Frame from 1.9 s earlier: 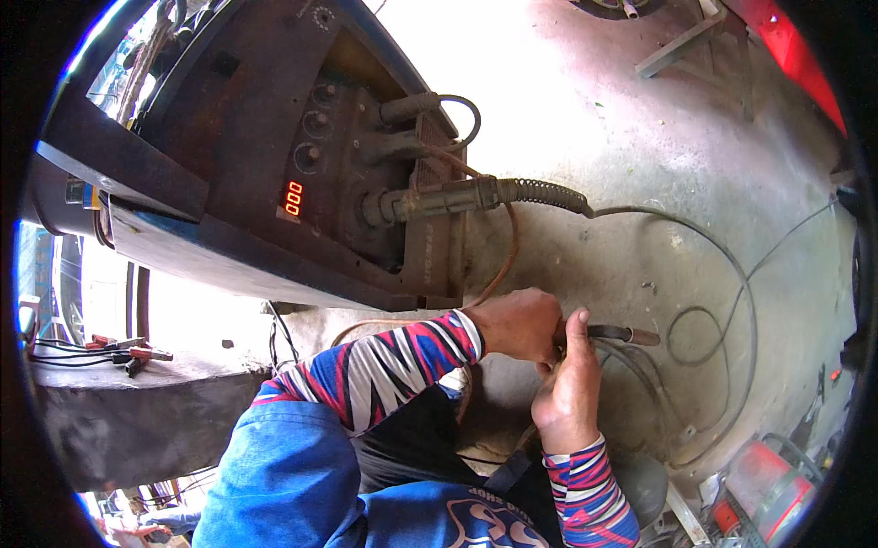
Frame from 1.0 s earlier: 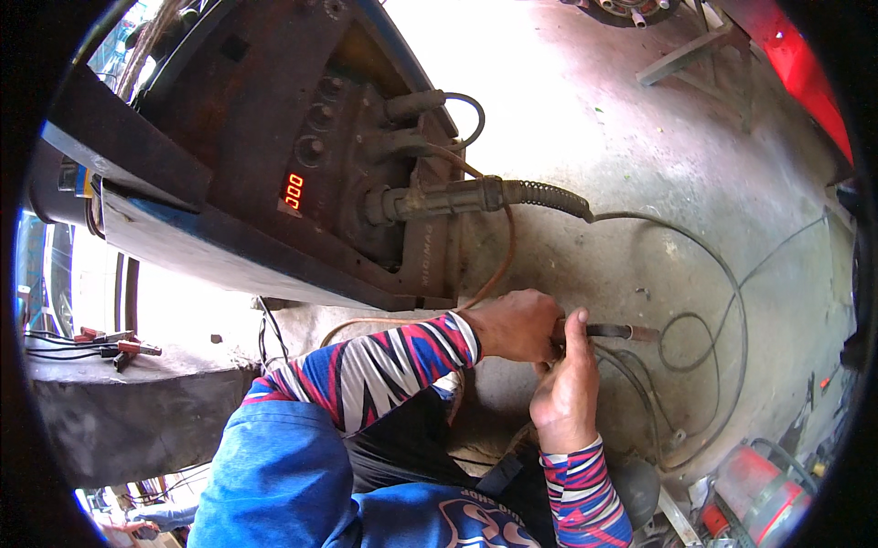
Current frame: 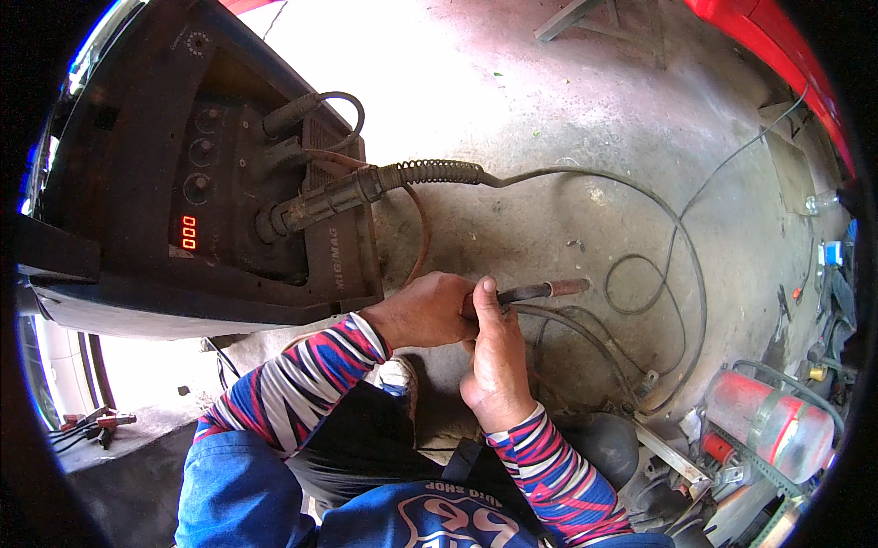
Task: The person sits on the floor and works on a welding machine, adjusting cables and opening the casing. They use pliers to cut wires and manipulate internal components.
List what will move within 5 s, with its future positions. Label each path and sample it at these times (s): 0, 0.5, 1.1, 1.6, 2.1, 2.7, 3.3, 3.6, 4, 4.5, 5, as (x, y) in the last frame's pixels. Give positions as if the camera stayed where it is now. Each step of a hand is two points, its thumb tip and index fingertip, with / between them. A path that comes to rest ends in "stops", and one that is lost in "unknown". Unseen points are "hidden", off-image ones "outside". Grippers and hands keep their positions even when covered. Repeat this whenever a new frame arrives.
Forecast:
MIG welding torch with red handle: (505, 296) (505, 295) (517, 296) (522, 292) (515, 281) (510, 283) (514, 294) (490, 287) (517, 278) (545, 281) (545, 271)
left hand: (479, 330)/(475, 316) (478, 329)/(475, 314) (483, 333)/(478, 316) (488, 335)/(494, 303) (481, 327)/(483, 298) (482, 325)/(477, 304) (491, 334)/(493, 312) (472, 337)/(474, 313) (476, 333)/(497, 288) (514, 318)/(511, 292) (515, 326)/(510, 284)
right hand: (494, 274)/(474, 282) (494, 274)/(474, 281) (498, 277)/(480, 279) (515, 273)/(489, 300) (504, 266)/(476, 291) (493, 263)/(474, 278) (491, 277)/(486, 287) (474, 277)/(466, 285) (502, 265)/(484, 277) (524, 246)/(512, 274) (530, 237)/(510, 263)

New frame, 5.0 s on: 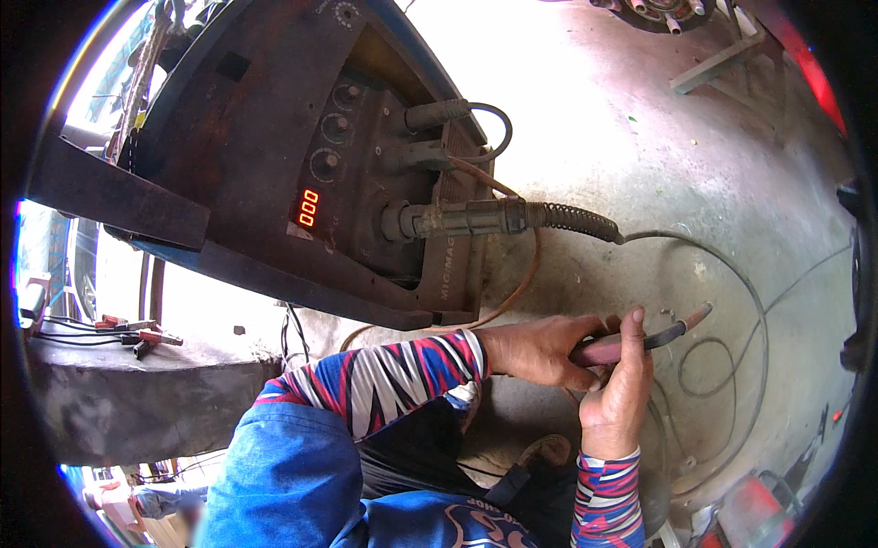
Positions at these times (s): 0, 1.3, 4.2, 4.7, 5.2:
MIG welding torch with red handle: (645, 342) (607, 392) hidden hidden hidden
left hand: (603, 387)/(607, 343) (562, 460)/(557, 441) unknown
right hand: (643, 308)/(615, 324) (119, 201)/(111, 162) unknown

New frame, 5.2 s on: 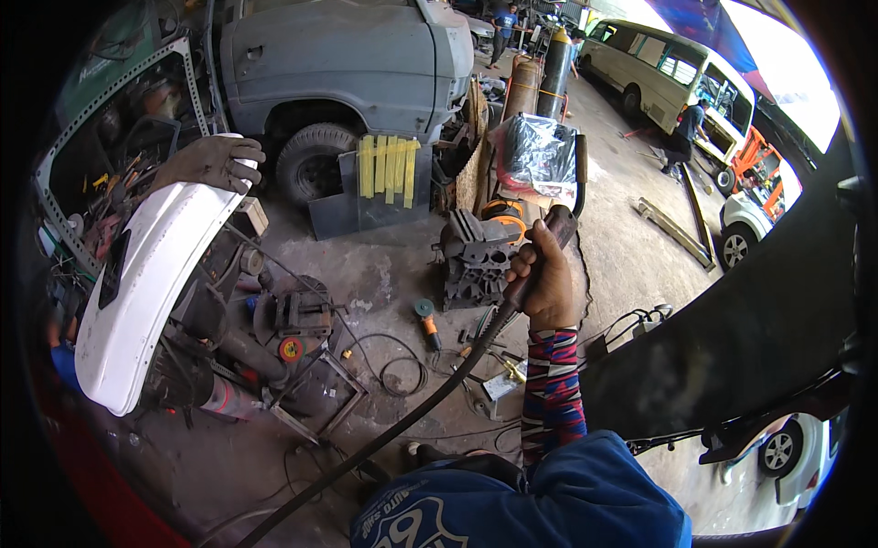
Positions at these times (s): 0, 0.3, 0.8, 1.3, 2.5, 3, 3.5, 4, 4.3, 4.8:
MIG welding torch with red handle: (560, 223) (519, 245) (508, 352) (528, 420) (381, 456) (374, 466) (377, 463) (349, 439) (308, 434) (234, 478)
left hand: outside outside/(162, 542) (263, 507)/(271, 510) (224, 509)/(233, 506) (384, 493)/(395, 471) (388, 492)/(383, 464) (390, 491)/(385, 464) (371, 462)/(370, 452) (328, 451)/(326, 445) (262, 485)/(252, 468)
right hand: (540, 223)/(531, 233) (494, 245)/(491, 253) (471, 347)/(475, 359) (555, 406)/(520, 406) (379, 480)/(350, 445) (365, 499)/(343, 453) (369, 493)/(351, 463) (378, 476)/(363, 436) (394, 448)/(382, 438) (433, 432)/(426, 436)

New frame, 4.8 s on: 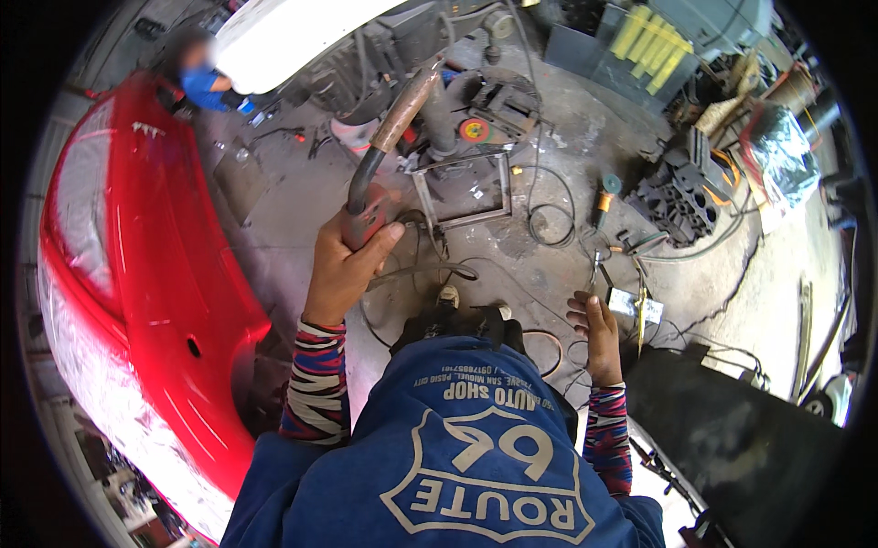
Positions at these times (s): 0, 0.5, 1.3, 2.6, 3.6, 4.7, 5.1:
MIG welding torch with red handle: (362, 203) (398, 254) (315, 212) (271, 186) (273, 235) (436, 302) (448, 311)
left hand: (394, 228)/(393, 204) (410, 273)/(403, 246) (306, 223)/(322, 207) (266, 198)/(268, 183) (263, 242)/(276, 233) (421, 311)/(434, 302) (434, 320)/(451, 313)
right hand: (594, 296)/(576, 294) (559, 319)/(558, 321) (364, 369)/(360, 371) (299, 360)/(301, 359) (281, 338)/(285, 338) (411, 397)/(410, 396) (428, 401)/(431, 403)

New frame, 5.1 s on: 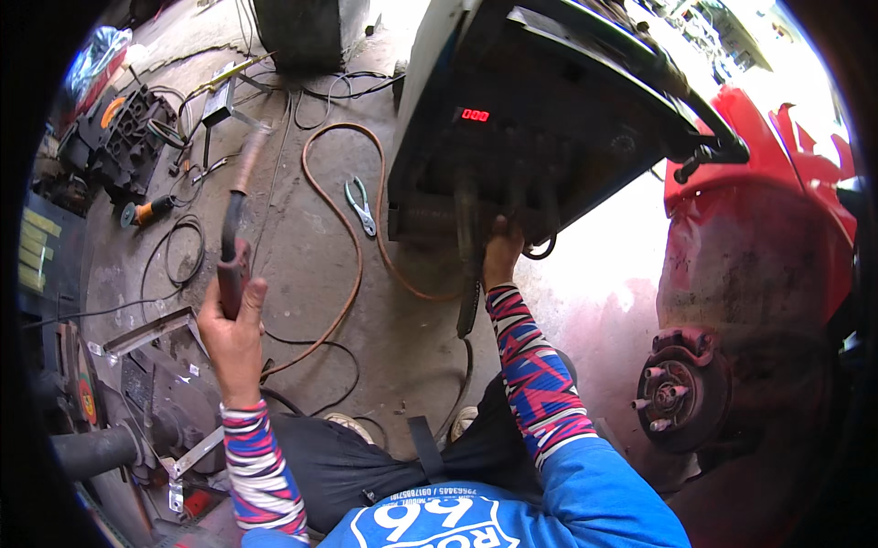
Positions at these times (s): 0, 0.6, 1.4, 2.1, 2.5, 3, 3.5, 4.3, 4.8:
MIG welding torch with red handle: (232, 260) (260, 277) (241, 306) (276, 339) (280, 333) (263, 319) (251, 322) (282, 322) (270, 318)
left hand: (264, 278)/(249, 259) (292, 304)/(275, 287) (270, 329)/(264, 315) (292, 374)/(282, 339) (297, 359)/(288, 341) (281, 343)/(274, 333) (275, 343)/(266, 331) (301, 348)/(293, 339) (290, 345)/(280, 319)
right hand: (501, 215)/(501, 213) (529, 185)/(512, 191) (513, 174)/(496, 183) (503, 164)/(491, 172) (509, 170)/(499, 180) (516, 181)/(523, 190) (538, 181)/(535, 198) (530, 185)/(537, 186) (531, 186)/(533, 193)

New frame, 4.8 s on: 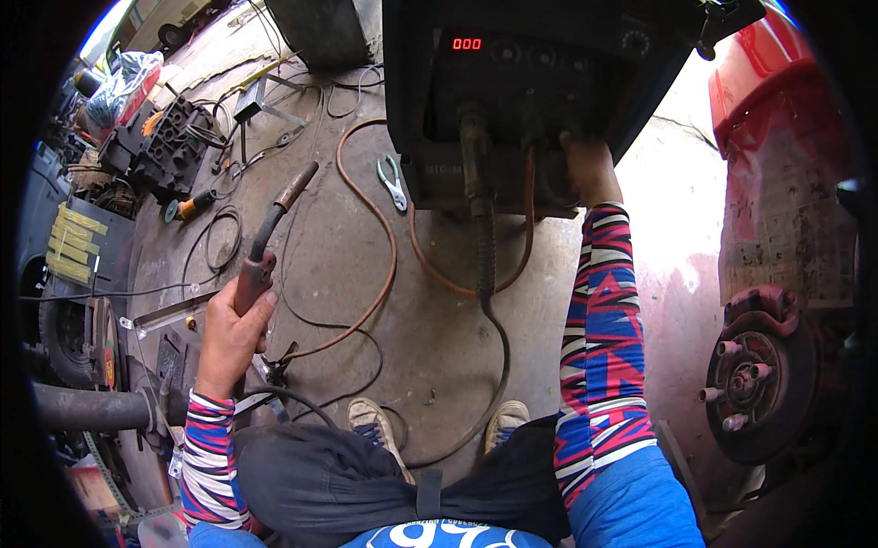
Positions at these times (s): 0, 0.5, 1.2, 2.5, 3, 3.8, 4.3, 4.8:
MIG welding torch with red handle: (257, 267) (252, 268) (250, 267) (241, 252) (246, 249) (233, 276) (248, 278) (291, 313)
left hand: (272, 296)/(271, 273) (268, 293)/(267, 267) (268, 291)/(266, 281) (261, 275)/(258, 283) (267, 272)/(262, 279) (252, 298)/(250, 291) (265, 302)/(261, 284) (296, 343)/(278, 338)
right hand: (559, 131)/(566, 143) (565, 131)/(570, 141) (562, 132)/(570, 141) (561, 115)/(560, 137) (560, 119)/(556, 130) (547, 73)/(574, 52) (535, 58)/(564, 49) (603, 8)/(596, 7)

